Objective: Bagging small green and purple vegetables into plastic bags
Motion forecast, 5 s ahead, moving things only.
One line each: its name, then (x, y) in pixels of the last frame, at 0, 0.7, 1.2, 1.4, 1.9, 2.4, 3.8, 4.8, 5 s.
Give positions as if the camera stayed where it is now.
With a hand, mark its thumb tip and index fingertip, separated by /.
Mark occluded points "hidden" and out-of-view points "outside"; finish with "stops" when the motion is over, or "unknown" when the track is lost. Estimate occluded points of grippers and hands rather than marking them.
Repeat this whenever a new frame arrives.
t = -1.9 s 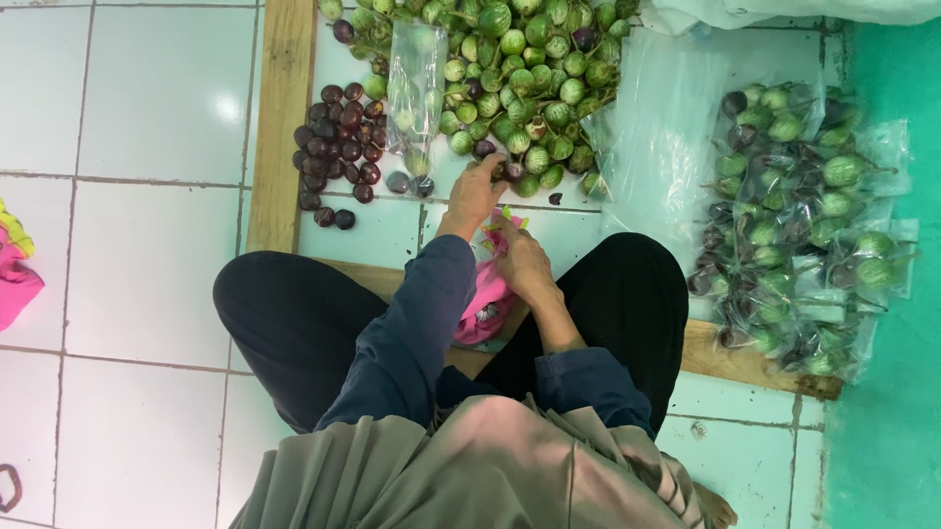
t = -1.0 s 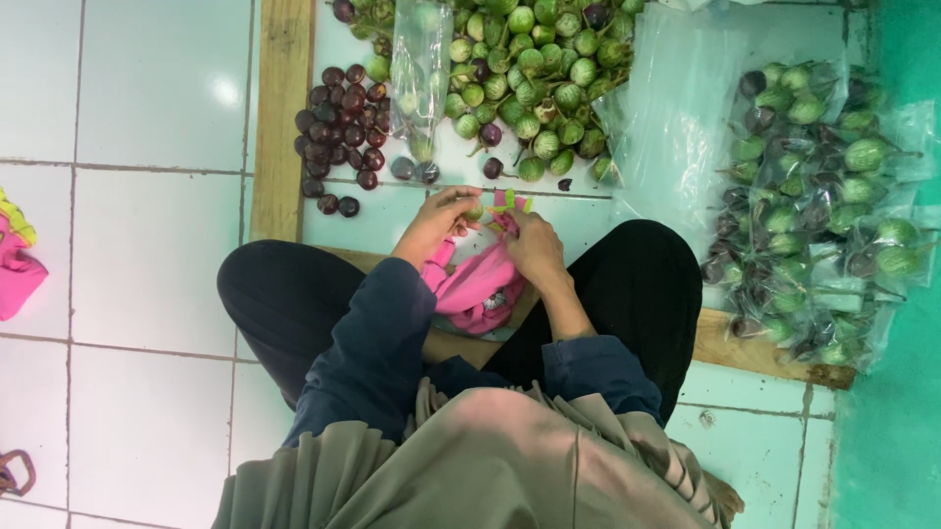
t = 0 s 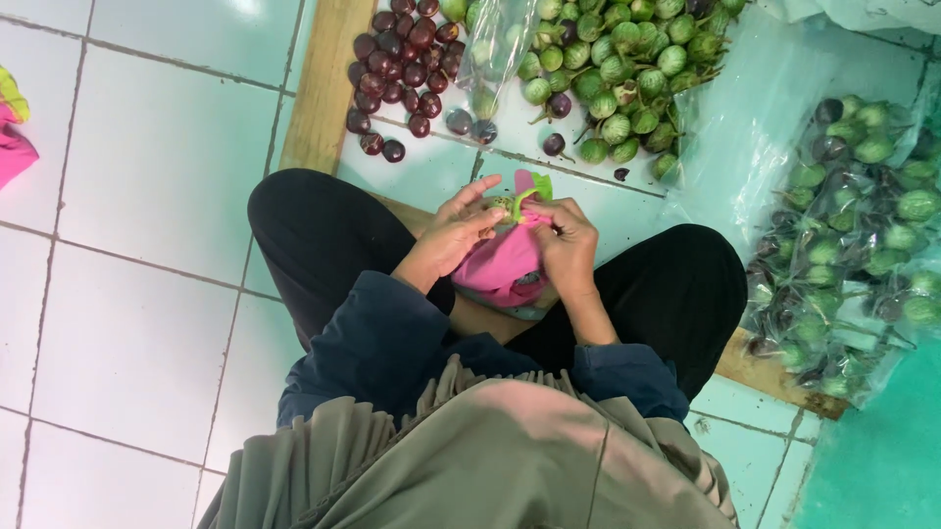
small round green eggplant: (503, 210) (522, 220) (515, 225) (508, 221) (497, 230) (503, 226) (488, 223) (534, 196) (530, 195)
left hand: (500, 215)/(497, 180) (527, 238)/(505, 174) (525, 241)/(504, 184) (519, 238)/(499, 181) (518, 237)/(504, 186) (520, 237)/(499, 188) (488, 215)/(483, 193) outside outside
right hand: (525, 220)/(527, 205) (544, 203)/(547, 186) (530, 212)/(528, 204) (528, 209)/(530, 200) (528, 211)/(516, 204) (535, 197)/(538, 170) (563, 214)/(560, 203) (556, 187)/(548, 190) (552, 186)/(544, 186)

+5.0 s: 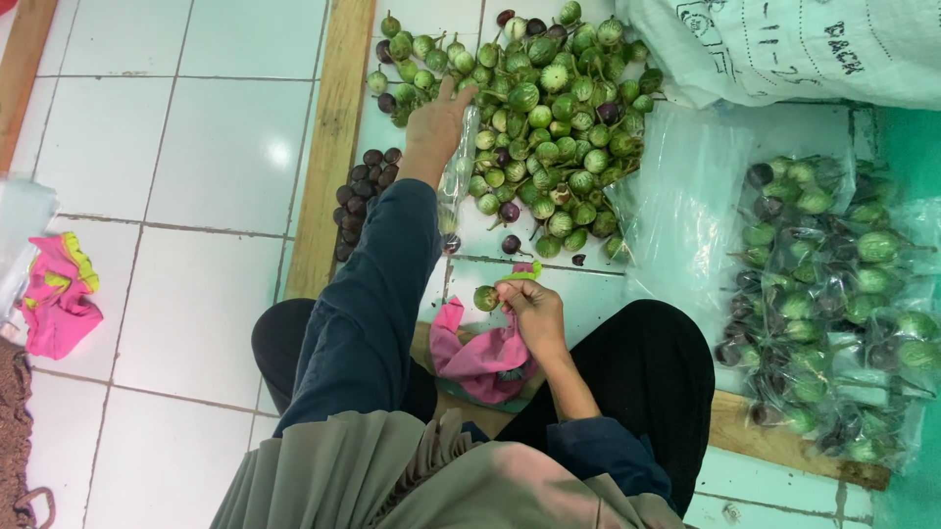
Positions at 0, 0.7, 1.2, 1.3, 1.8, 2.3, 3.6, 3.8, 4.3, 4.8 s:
small round green eggplant: (485, 297) (485, 303) (496, 301) (483, 299) (413, 287) hidden hidden hidden hidden hidden
pink cloth with yellow-green trim: (481, 354) (482, 358) (473, 380) stops
clear plastic bag of eggplants: (459, 179) (448, 210) (467, 249) (469, 259) (456, 294) (483, 300) (501, 246) (477, 255) (480, 258) (483, 267)
left hand: (430, 129)/(471, 81) (452, 190)/(450, 189) (442, 284)/(436, 285) (441, 295)/(436, 294) (412, 312)/(420, 317) (445, 304)/(452, 302) (469, 314)/(463, 292) (452, 303)/(457, 296) (457, 313)/(465, 308) (458, 325)/(466, 327)
right hand: (502, 287)/(497, 287) (498, 291)/(496, 295) (523, 294)/(520, 293) (509, 291)/(508, 286) (413, 274)/(408, 267) (453, 325)/(471, 291) (472, 329)/(478, 322) (456, 330)/(460, 307) (471, 321)/(472, 321) (484, 320)/(482, 317)

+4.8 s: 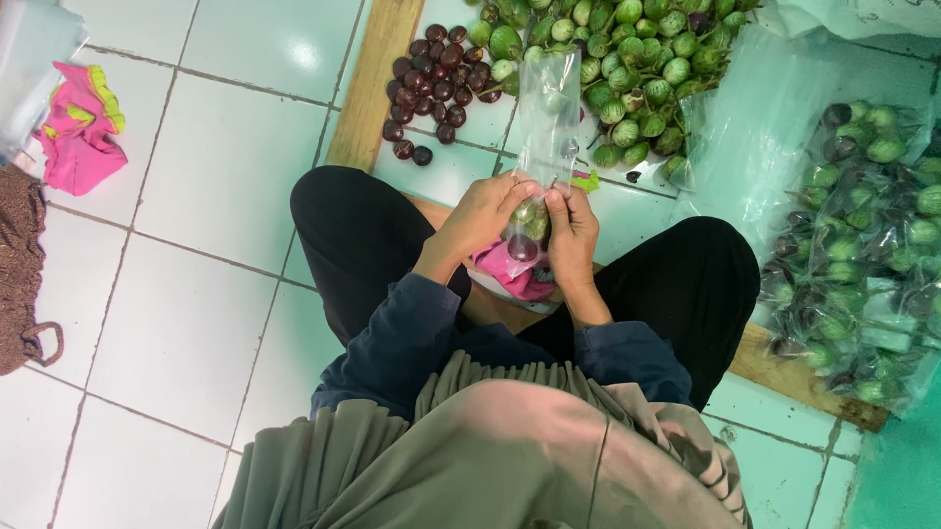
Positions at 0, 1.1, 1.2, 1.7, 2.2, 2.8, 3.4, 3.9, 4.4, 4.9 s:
clear plastic bag of eggplants: (541, 159) (509, 157) (508, 157) (537, 165) (555, 167) (533, 193) (502, 198) (519, 81) outside (544, 78)
left hand: (535, 181)/(536, 192) (509, 181)/(511, 179) (506, 184)/(506, 178) (508, 182)/(521, 183) (529, 237)/(526, 208) (520, 249)/(515, 226) (515, 243)/(513, 210) (540, 199)/(555, 141) (552, 161)/(561, 102) (515, 124)/(533, 118)
right hand: (552, 192)/(547, 192) (503, 224)/(523, 176) (499, 226)/(519, 176) (515, 207)/(518, 194) (536, 197)/(540, 194) (566, 156)/(584, 136) (471, 172)/(493, 175) outside (619, 30)/outside (577, 121)/(568, 130)

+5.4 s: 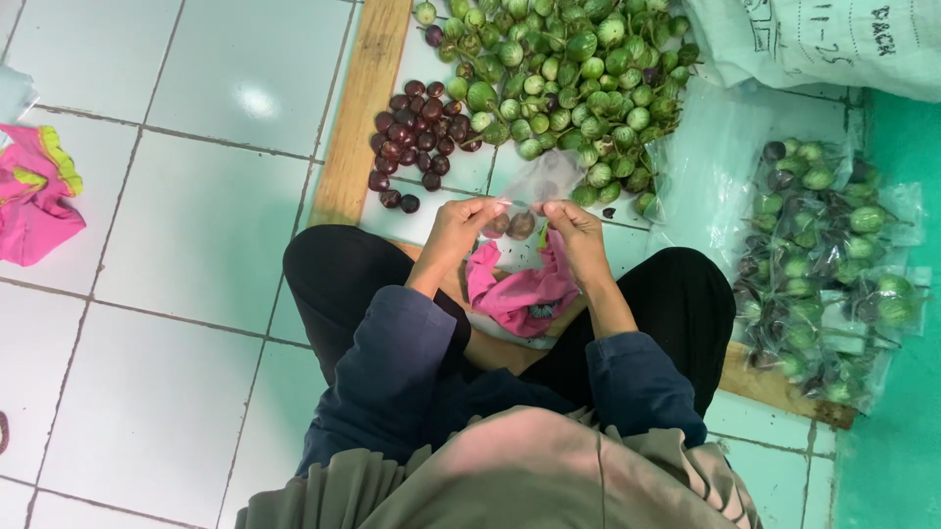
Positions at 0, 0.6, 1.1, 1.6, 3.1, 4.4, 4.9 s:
clear plastic bag of eggplants: (529, 194) (514, 205) (503, 194) (502, 209) (505, 215) stops
left hand: (504, 208)/(510, 205) (494, 213)/(499, 212) (501, 153)/(507, 153) (492, 265)/(494, 264) (495, 255)/(494, 254) (481, 282)/(489, 265) (483, 267)/(482, 266)
right hand: (544, 201)/(537, 206) (509, 226)/(511, 222) (525, 174)/(521, 177) (515, 262)/(512, 260) (530, 253)/(523, 258) (523, 281)/(517, 263) (521, 271)/(522, 266)

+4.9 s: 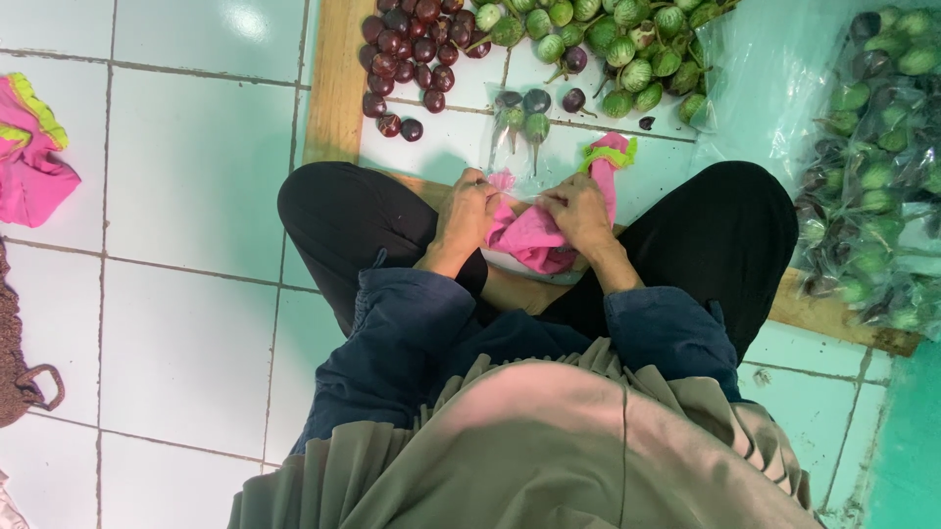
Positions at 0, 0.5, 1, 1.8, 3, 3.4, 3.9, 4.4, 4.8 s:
clear plastic bag of eggplants: (520, 141) (519, 146) (520, 147) (523, 149) (522, 156) (521, 164) (513, 168) (516, 172) (564, 172)
left hand: (499, 198)/(497, 197) (495, 196)/(485, 202) (521, 207)/(523, 199) (511, 202)/(503, 204) (500, 205)/(499, 200) (503, 193)/(500, 197) (499, 188)/(498, 191) (480, 157)/(478, 156) (527, 143)/(548, 151)
right hand: (542, 199)/(542, 194) (552, 192)/(554, 200) (545, 195)/(556, 204) (542, 197)/(543, 197) (540, 204)/(544, 200) (550, 189)/(551, 194) (515, 211)/(533, 200) (537, 186)/(537, 189) (595, 164)/(589, 173)

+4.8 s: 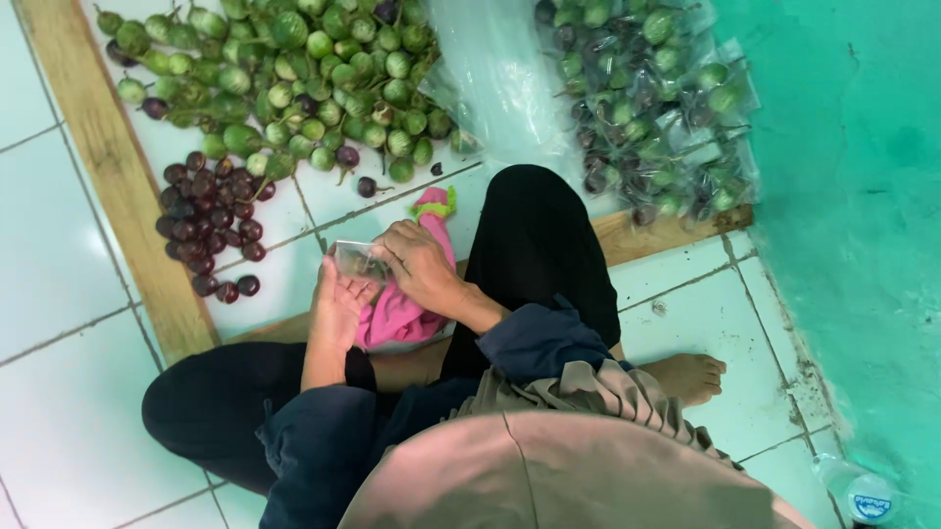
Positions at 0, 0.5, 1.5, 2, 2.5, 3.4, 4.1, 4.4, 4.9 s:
clear plastic bag of eggplants: (365, 262) (519, 180) (666, 196) (719, 175) (718, 167) (727, 168) (722, 179) (708, 176) (696, 173)
left hand: (320, 257)/(355, 246) (490, 196)/(490, 181) (659, 176)/(643, 184) (709, 191)/(687, 189) (728, 195)/(679, 168) (715, 201)/(671, 174) (618, 154)/(613, 137) (491, 156)/(494, 134) (329, 236)/(329, 215)
right hand: (372, 249)/(377, 255) (571, 156)/(559, 156) (700, 213)/(690, 212) (764, 172)/(750, 175) (752, 154)/(751, 151) (755, 169)/(768, 149) (708, 197)/(747, 176) (701, 199)/(747, 175) (664, 200)/(699, 170)

